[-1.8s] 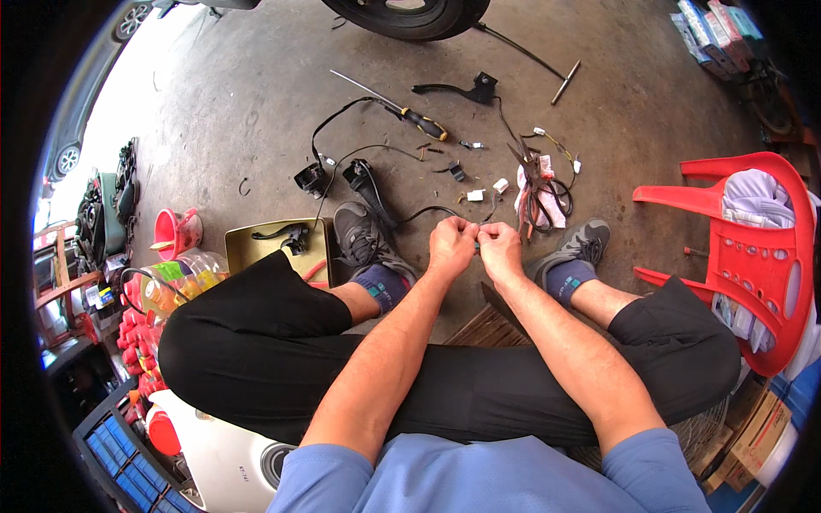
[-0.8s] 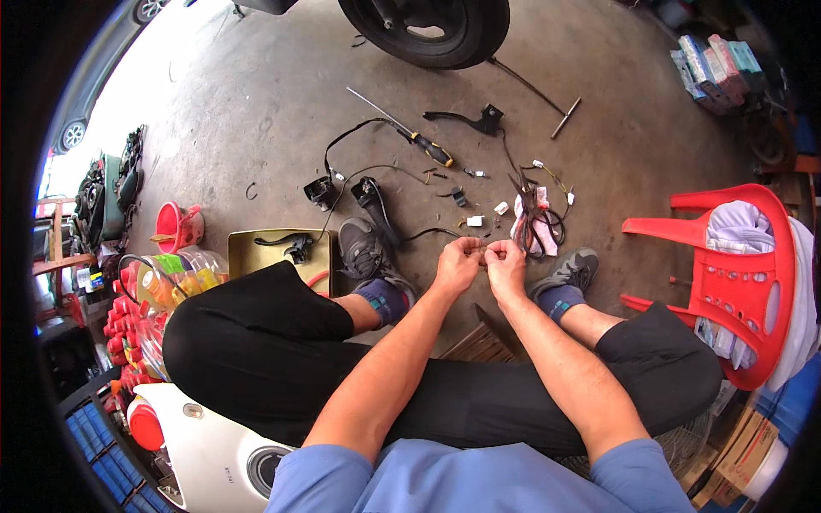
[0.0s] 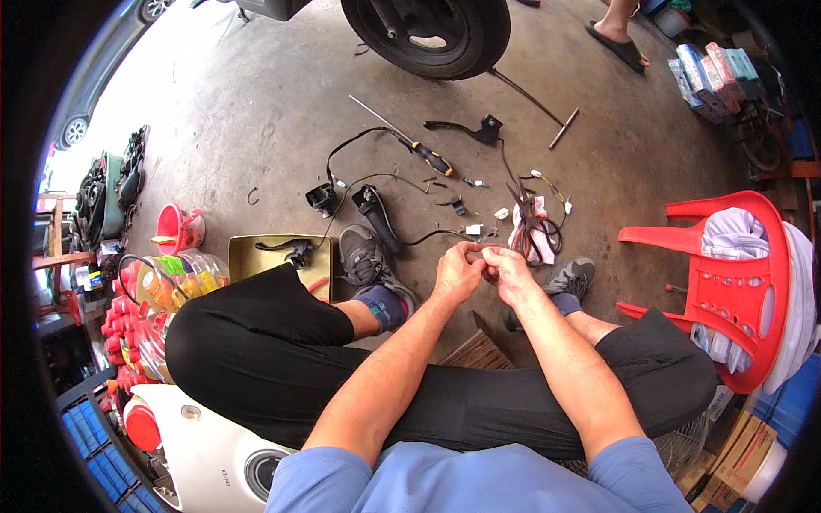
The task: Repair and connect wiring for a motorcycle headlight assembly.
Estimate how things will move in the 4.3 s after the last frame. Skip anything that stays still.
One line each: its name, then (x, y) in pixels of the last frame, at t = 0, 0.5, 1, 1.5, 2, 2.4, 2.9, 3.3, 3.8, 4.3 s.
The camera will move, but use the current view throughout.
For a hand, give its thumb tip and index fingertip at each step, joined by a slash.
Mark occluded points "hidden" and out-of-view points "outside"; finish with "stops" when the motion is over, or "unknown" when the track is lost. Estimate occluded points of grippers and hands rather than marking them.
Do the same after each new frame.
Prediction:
left hand: (482, 262)/(476, 249) (484, 260)/(478, 246) (484, 261)/(478, 243) (480, 255)/(477, 242) (444, 229)/(450, 227) (470, 266)/(472, 259) (474, 244)/(475, 242) (475, 241)/(475, 238) (489, 244)/(487, 241) (487, 241)/(486, 246)
right hand: (486, 248)/(484, 252) (481, 247)/(479, 253) (485, 240)/(490, 247) (482, 245)/(488, 252) (491, 237)/(497, 243) (497, 230)/(496, 237) (493, 246)/(491, 241) (484, 249)/(484, 249) (491, 249)/(492, 254) (490, 251)/(491, 255)

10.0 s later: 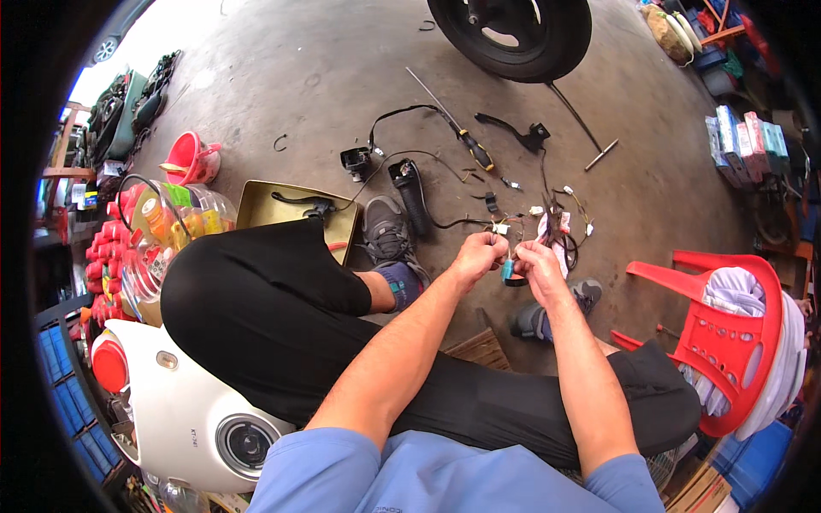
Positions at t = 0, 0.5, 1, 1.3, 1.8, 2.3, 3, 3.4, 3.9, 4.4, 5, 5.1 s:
wiring harness with blue connector: (508, 264) (509, 265) (510, 264) (511, 265) (510, 265) (511, 265) (509, 265) (509, 265) (510, 269) (512, 280) stops
left hand: (507, 245)/(505, 249) (506, 244)/(505, 249) (508, 243)/(506, 248) (509, 244)/(507, 249) (509, 243)/(508, 249) (507, 239)/(508, 247) (505, 238)/(507, 246) (504, 239)/(507, 247) (506, 242)/(508, 250) (512, 263)/(510, 271) stops

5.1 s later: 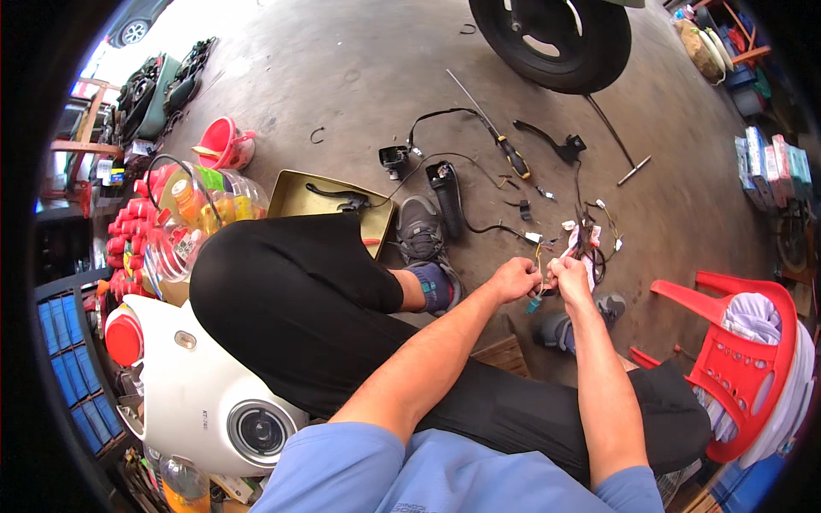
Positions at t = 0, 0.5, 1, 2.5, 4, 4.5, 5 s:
left hand: (540, 275)/(535, 284) (542, 276)/(537, 281) (543, 274)/(538, 277) (538, 266)/(537, 274) (545, 263)/(542, 269) stops

